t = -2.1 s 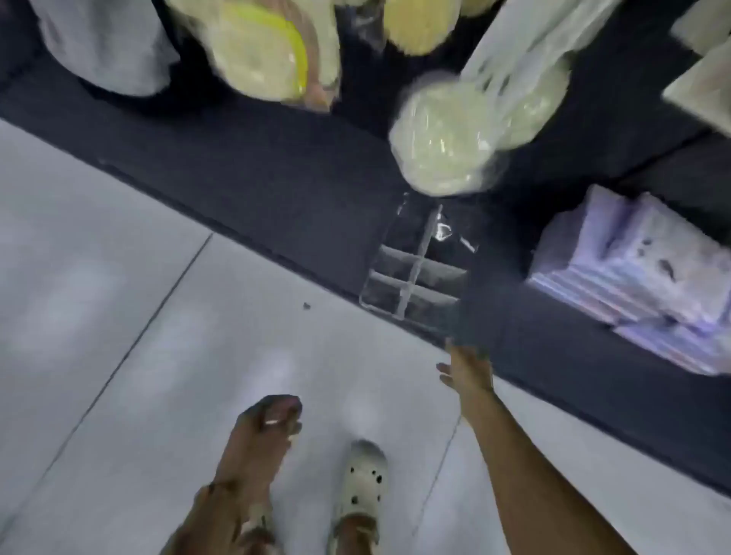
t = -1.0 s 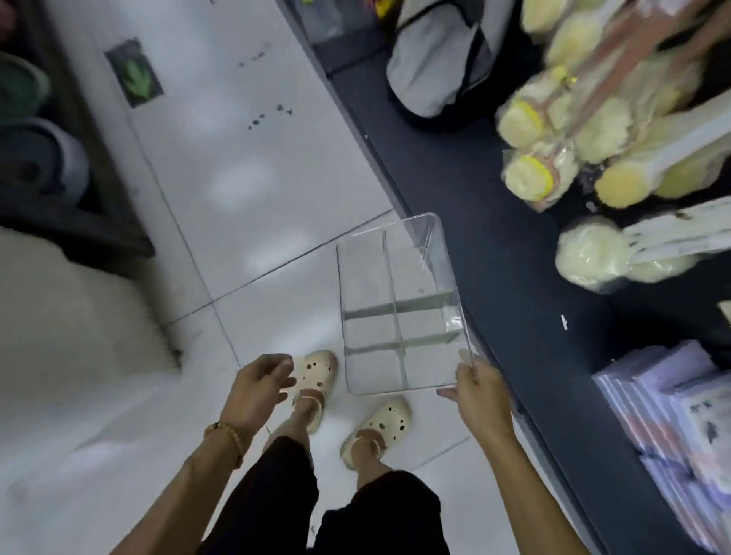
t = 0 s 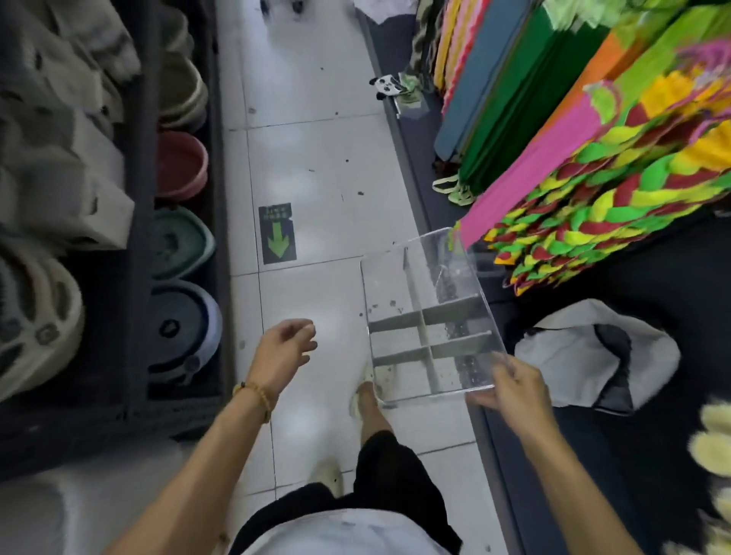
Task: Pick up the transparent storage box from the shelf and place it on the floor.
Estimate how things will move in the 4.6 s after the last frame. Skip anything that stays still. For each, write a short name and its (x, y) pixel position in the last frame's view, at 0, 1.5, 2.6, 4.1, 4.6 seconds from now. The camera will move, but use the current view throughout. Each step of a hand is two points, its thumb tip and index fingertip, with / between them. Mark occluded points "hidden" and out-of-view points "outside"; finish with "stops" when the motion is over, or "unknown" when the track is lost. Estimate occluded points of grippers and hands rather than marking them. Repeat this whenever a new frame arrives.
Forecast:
clear divided storage box: (428, 320) outside outside outside outside
left hand: (311, 327)/(315, 326) outside outside outside outside
right hand: (493, 364)/(486, 377) outside outside outside outside

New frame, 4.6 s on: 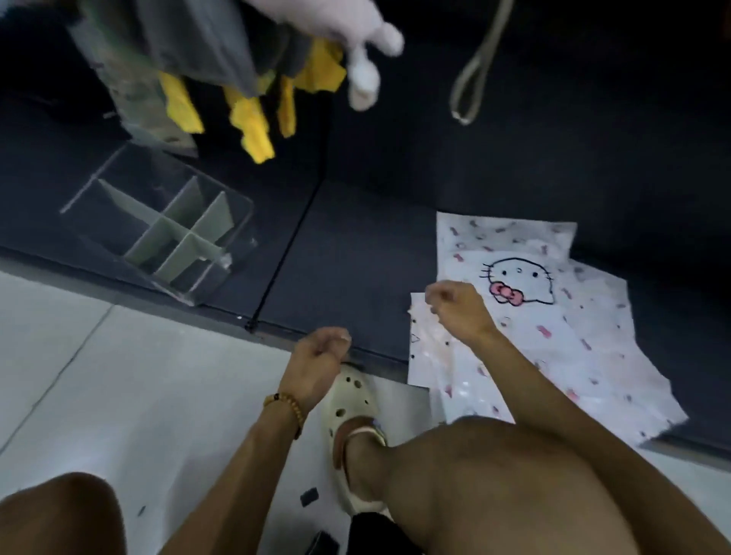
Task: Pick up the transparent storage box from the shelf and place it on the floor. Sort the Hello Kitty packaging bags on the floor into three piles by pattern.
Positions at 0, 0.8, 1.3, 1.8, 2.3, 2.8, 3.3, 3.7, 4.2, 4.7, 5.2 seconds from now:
white Hello Kitty bag: (508, 303) (493, 313) (361, 309) (316, 284) (295, 272) stops
stack of pink polka-dot bags: hidden (514, 336) (514, 336) (514, 336) (476, 350) (487, 360) (427, 327) (416, 326) (414, 323) (402, 328) (411, 347)
left hand: (346, 335)/(352, 335) (466, 306)/(465, 309) (287, 278)/(291, 281) (325, 316)/(313, 283) (450, 337)/(440, 338) (486, 322)/(477, 347) (426, 312)/(424, 308) (405, 302)/(410, 307) (395, 326)/(401, 314) (375, 320)/(382, 302) (409, 313)/(405, 307)
right hand: (428, 294)/(419, 296) (505, 340)/(502, 346) (386, 331)/(393, 293) (363, 287)/(366, 262) (502, 352)/(542, 334) (539, 353)/(532, 351) (498, 347)/(527, 322) (532, 320)/(525, 308) (499, 352)/(515, 335) (533, 339)/(524, 339) (430, 317)/(421, 323)

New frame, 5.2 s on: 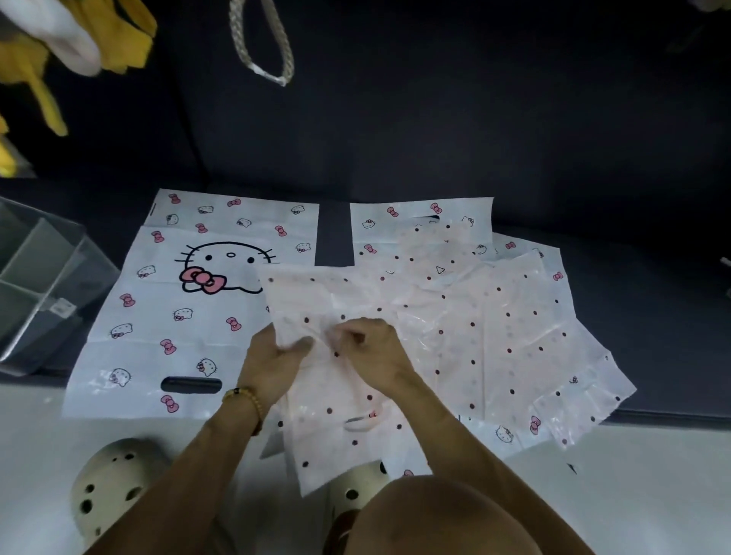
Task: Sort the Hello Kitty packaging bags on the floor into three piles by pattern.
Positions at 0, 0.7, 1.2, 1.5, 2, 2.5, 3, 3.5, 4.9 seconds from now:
stack of pink polka-dot bags: (337, 366) (305, 364) (355, 368) (374, 375) (377, 374) (308, 352) (293, 365) (302, 363) (291, 344)
left hand: (313, 334)/(311, 326) (259, 352)/(265, 332) (322, 349)/(327, 333) (331, 352)/(336, 334) (329, 348)/(335, 335) (262, 349)/(264, 332) (243, 364)/(236, 348) (253, 367)/(264, 336) (262, 352)/(260, 326)
right hand: (340, 334)/(332, 343) (448, 317)/(442, 334) (369, 339)/(360, 346) (503, 359)/(525, 342) (440, 312)/(436, 316) (427, 344)/(436, 318) (423, 305)/(418, 310) (312, 336)/(304, 340) (438, 323)/(436, 329)

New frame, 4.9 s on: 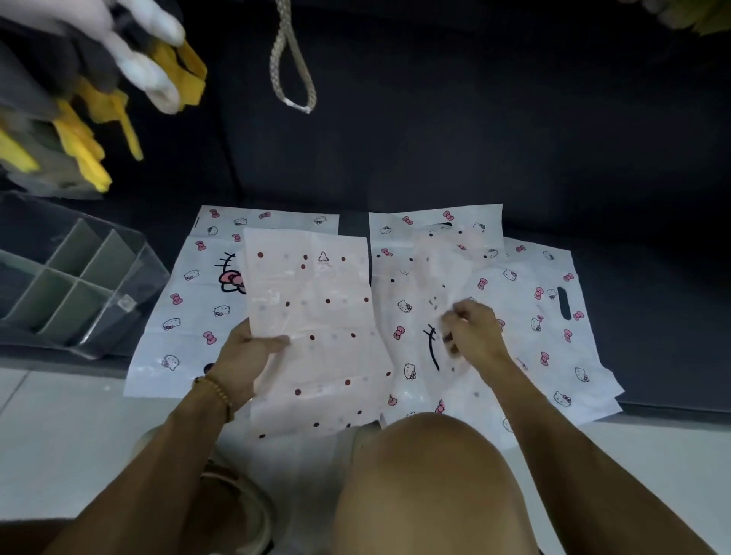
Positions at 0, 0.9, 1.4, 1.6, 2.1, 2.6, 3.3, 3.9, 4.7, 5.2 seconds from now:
white Hello Kitty bag: (503, 355) (503, 355) (503, 355) (503, 355) (503, 355) (495, 350) (455, 329) (261, 301) (251, 296) (250, 292)
stack of pink polka-dot bags: (314, 332) (425, 286) (627, 347) (667, 332) (682, 331) (648, 325) stops
left hand: (290, 338)/(288, 316) (389, 288)/(390, 278) (578, 366)/(569, 332) (619, 354)/(617, 318) (639, 345)/(633, 330) (473, 315)/(459, 281) (391, 277)/(391, 268) (201, 265)/(183, 254) (269, 309)/(255, 292) (403, 343)/(384, 295)
right hand: (446, 315)/(444, 321) (473, 275)/(466, 290) (664, 348)/(667, 338) (729, 337)/outside (659, 349)/(655, 349) (539, 345)/(579, 318) (517, 244)/(515, 242) (291, 289)/(286, 262) (358, 283)/(358, 269) (444, 362)/(466, 330)

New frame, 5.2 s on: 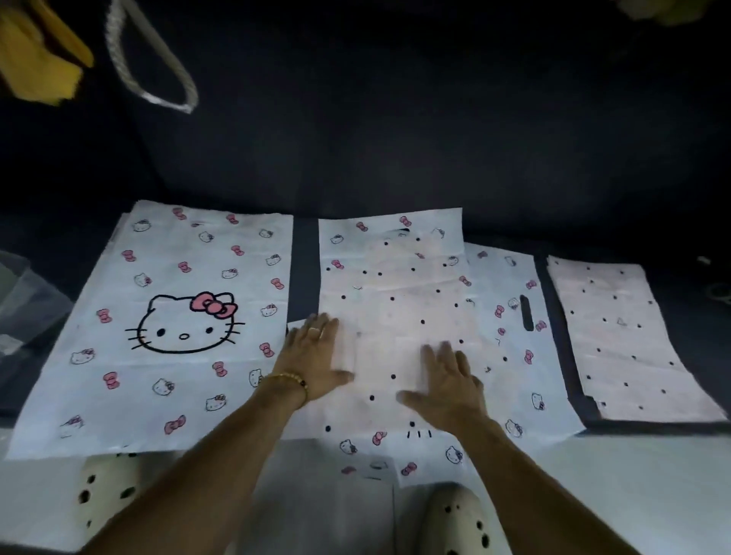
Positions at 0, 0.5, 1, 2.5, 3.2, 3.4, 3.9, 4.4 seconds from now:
small bunch of pink polka-dot bags: (371, 372) (382, 380) (368, 369) (297, 390) (261, 383) (262, 392) (253, 398) (258, 408)
left hand: (353, 369)/(334, 313) (346, 327)/(336, 316) (332, 377)/(346, 378) (261, 370)/(250, 367) (228, 372)/(231, 364) (234, 349)/(234, 358) (213, 383)/(205, 381) (213, 367)/(223, 371)
right hand: (400, 389)/(424, 349) (445, 346)/(450, 360) (345, 380)/(350, 382) (351, 401)/(369, 353) (335, 344)/(333, 337) (313, 362)/(316, 360) (364, 363)/(396, 350) (333, 342)/(332, 319)

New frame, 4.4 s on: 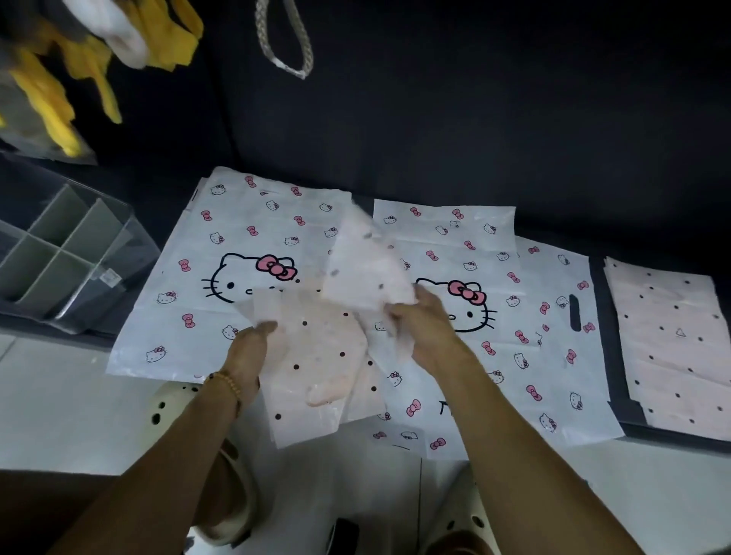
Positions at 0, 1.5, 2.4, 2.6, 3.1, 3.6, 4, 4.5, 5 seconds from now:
white Hello Kitty bag: (455, 300) (455, 300) (523, 322) (504, 319) (419, 345) (397, 341) (435, 337) hidden hidden
white Hello Kitty bag: hidden (599, 429) (599, 429) (599, 429) (548, 389) (534, 359) (575, 321) (448, 351) (419, 360)
small bunch of pink polka-dot bags: (314, 360) (399, 292) (401, 286) stops
left hand: (275, 320)/(281, 326) (372, 296)/(368, 266) (464, 291)/(440, 330) (488, 283)/(479, 290) (370, 317)/(368, 308) (353, 303)/(355, 300) (378, 309)/(393, 275) (405, 259)/(430, 287) (377, 317)/(353, 302)
right hand: (386, 311)/(387, 290) (404, 317)/(401, 294) (531, 330)/(539, 349) (496, 340)/(484, 339) (499, 366)/(532, 360) (515, 329)/(523, 324) (640, 274)/(618, 270) (445, 302)/(428, 287) (522, 353)/(523, 320)

